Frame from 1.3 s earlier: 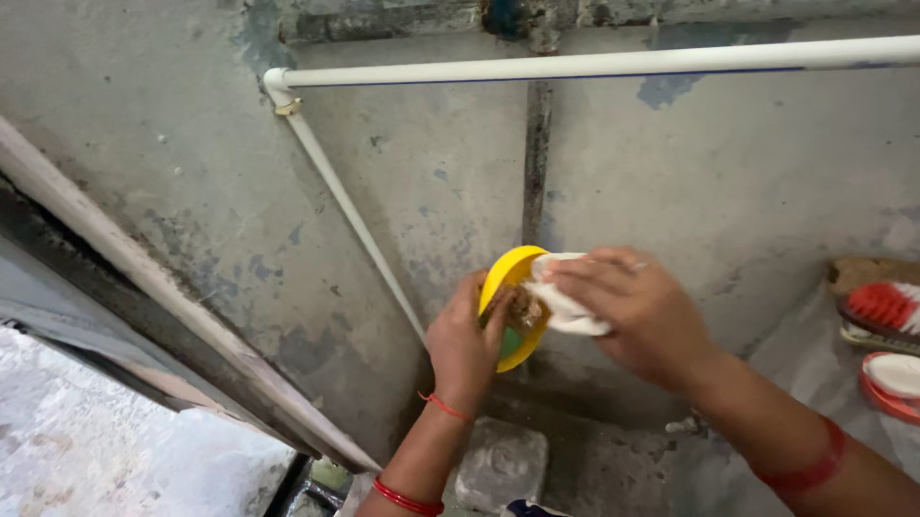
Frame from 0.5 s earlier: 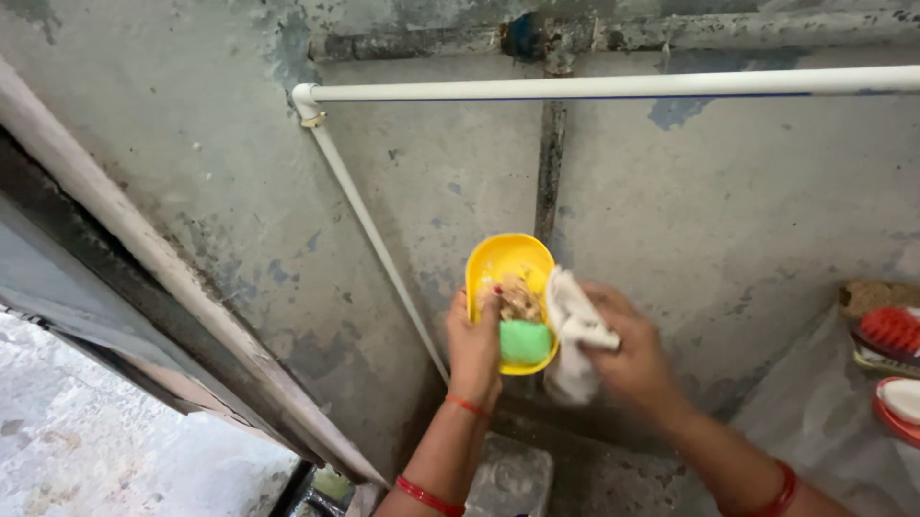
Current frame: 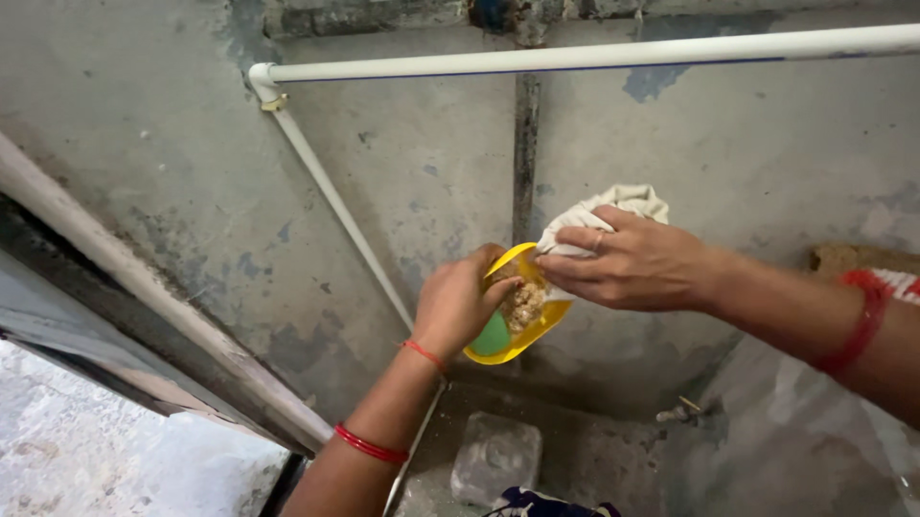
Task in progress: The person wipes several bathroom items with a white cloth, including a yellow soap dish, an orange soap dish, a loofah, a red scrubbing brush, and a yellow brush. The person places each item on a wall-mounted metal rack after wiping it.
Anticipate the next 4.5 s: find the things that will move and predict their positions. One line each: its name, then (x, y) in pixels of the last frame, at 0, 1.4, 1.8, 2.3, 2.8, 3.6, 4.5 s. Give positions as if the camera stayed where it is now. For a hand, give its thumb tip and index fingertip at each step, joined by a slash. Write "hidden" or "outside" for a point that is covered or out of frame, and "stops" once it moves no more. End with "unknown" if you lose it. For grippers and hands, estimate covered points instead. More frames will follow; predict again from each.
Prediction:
yellow soap dish with green soap and scrubber: (516, 304) (513, 311) (489, 289) (469, 273) (469, 280) (482, 280) (517, 268)
white cloth: (601, 220) (555, 308) (566, 295) (509, 346) (560, 302) (534, 315) (578, 244)
left hand: (515, 283)/(505, 258) (500, 291)/(488, 273) (472, 281)/(487, 283) (456, 276)/(479, 271) (448, 279)/(463, 272) (464, 283)/(468, 274) (458, 268)/(475, 259)
right hand: (581, 284)/(556, 271) (571, 318)/(549, 301) (573, 290)/(556, 261) (499, 371)/(483, 334) (567, 290)/(560, 264) (523, 310)/(529, 270) (581, 228)/(564, 209)

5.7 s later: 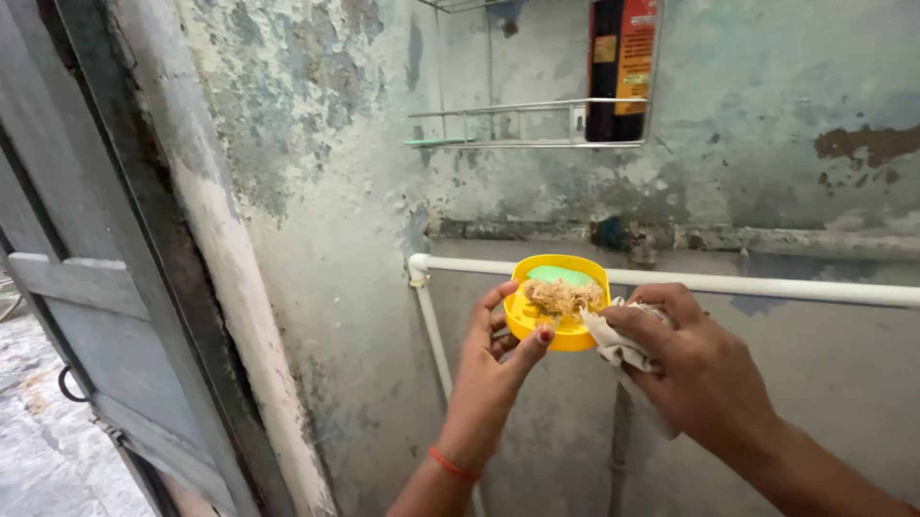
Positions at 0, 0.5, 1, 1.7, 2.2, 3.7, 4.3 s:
yellow soap dish with green soap and scrubber: (558, 302) (465, 180) (436, 80) (452, 102) (468, 126) (450, 135) (458, 138)
white cloth: (625, 342) (556, 222) (527, 113) (532, 132) (533, 134) stops
left hand: (545, 329)/(517, 284) (443, 208)/(433, 193) (426, 83)/(416, 84) (438, 102)/(432, 100) (456, 114)/(445, 116) (430, 144)/(417, 127) (453, 146)/(444, 127)
right hand: (616, 365)/(609, 317) (549, 236)/(544, 185) (506, 120)/(517, 77) (506, 116)/(517, 82) (505, 118)/(517, 86) stops

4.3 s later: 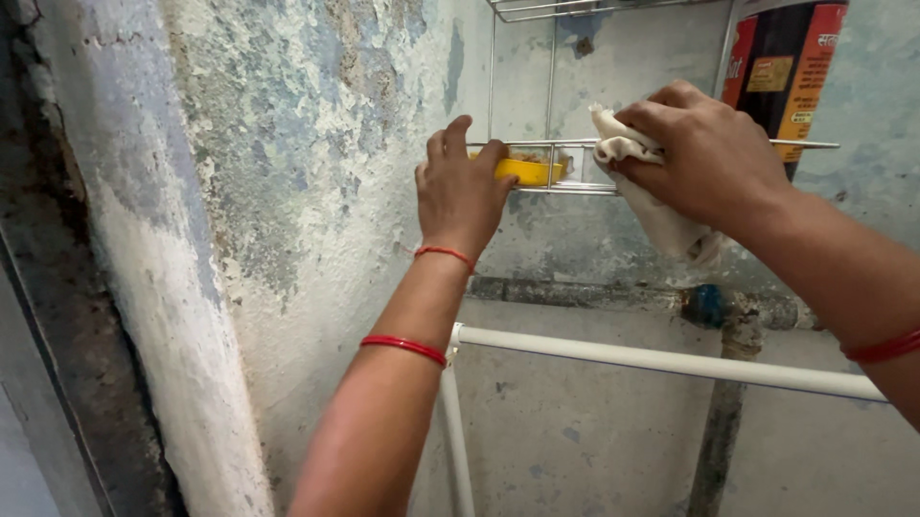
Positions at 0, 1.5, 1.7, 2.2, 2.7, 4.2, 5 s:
yellow soap dish with green soap and scrubber: (523, 171) (542, 153) (542, 153) hidden hidden hidden hidden
white cloth: (647, 187) (876, 414) outside outside outside outside outside
left hand: (513, 181)/(503, 154) (806, 477)/(730, 399) outside/(883, 498) outside outside outside outside
right hand: (611, 161)/(623, 116) outside/(883, 334) outside outside outside outside outside

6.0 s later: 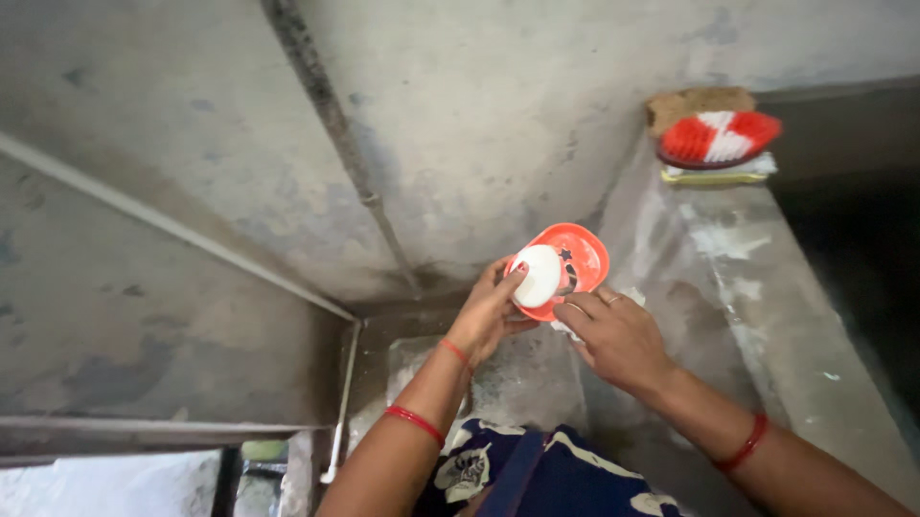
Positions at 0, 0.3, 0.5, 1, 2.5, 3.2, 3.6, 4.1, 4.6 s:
orange soap dish with white soap: (558, 271) (486, 285) (461, 296) (458, 304) (416, 261) (427, 265) (383, 238) (381, 238) (364, 243)
white cloth: (592, 313) (561, 292) (539, 291) (530, 320) (513, 325) (530, 232) (456, 324) (434, 282) (457, 205)
left hand: (522, 268)/(518, 258) (473, 275)/(464, 260) (457, 288)/(452, 271) (442, 265)/(461, 265) (385, 253)/(392, 233) (391, 250)/(412, 240) (361, 251)/(360, 221) (373, 240)/(368, 208) (341, 259)/(348, 225)
right hand: (573, 342)/(558, 308) (526, 346)/(506, 324) (518, 348)/(494, 334) (534, 340)/(505, 317) (508, 273)/(488, 277) (492, 195)/(484, 201) (444, 295)/(438, 267) (430, 291)/(418, 271) (453, 162)/(449, 151)

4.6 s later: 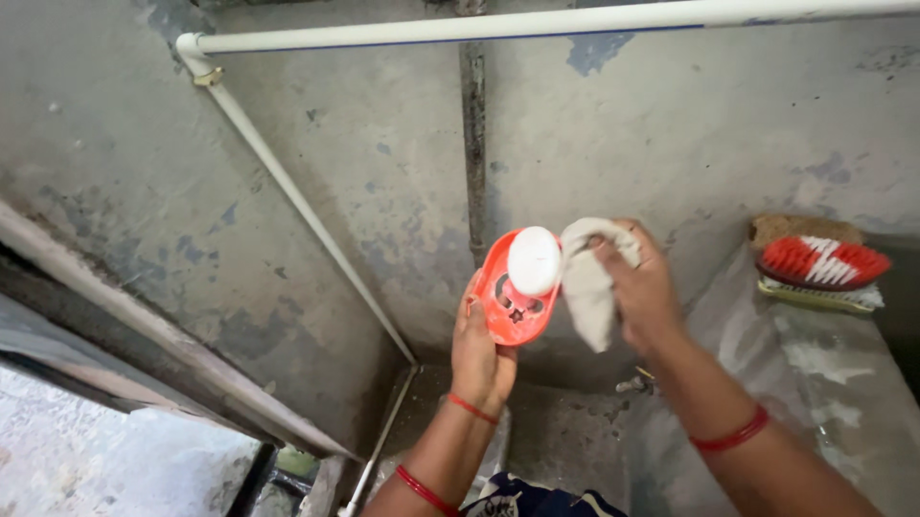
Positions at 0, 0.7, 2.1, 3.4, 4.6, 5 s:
orange soap dish with white soap: (517, 286) (513, 293) (363, 138) outside outside outside
white cloth: (592, 279) (601, 294) (446, 181) outside outside outside
left hand: (473, 295)/(484, 269) (471, 300)/(490, 283) (309, 160)/(307, 117) outside outside outside
right hand: (601, 242)/(598, 232) (627, 261)/(623, 247) (434, 225)/(405, 185) outside outside outside

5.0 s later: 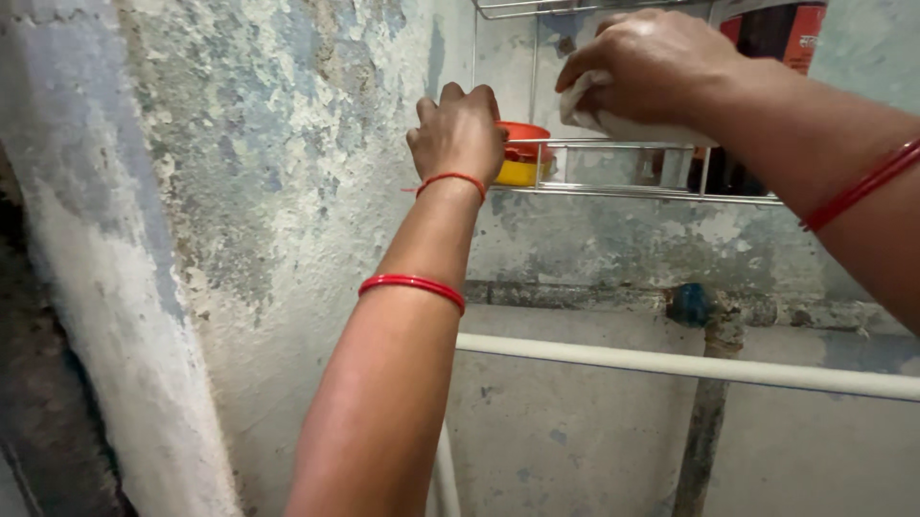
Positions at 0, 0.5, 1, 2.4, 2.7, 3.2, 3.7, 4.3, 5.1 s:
white cloth: (597, 112) (635, 123) (645, 126) outside outside outside outside outside outside
left hand: (502, 131)/(490, 115) (492, 134)/(487, 117) (505, 128)/(495, 108) outside outside outside outside outside outside
right hand: (584, 106)/(569, 86) (622, 103)/(600, 87) (622, 104)/(605, 87) outside outside outside outside outside outside

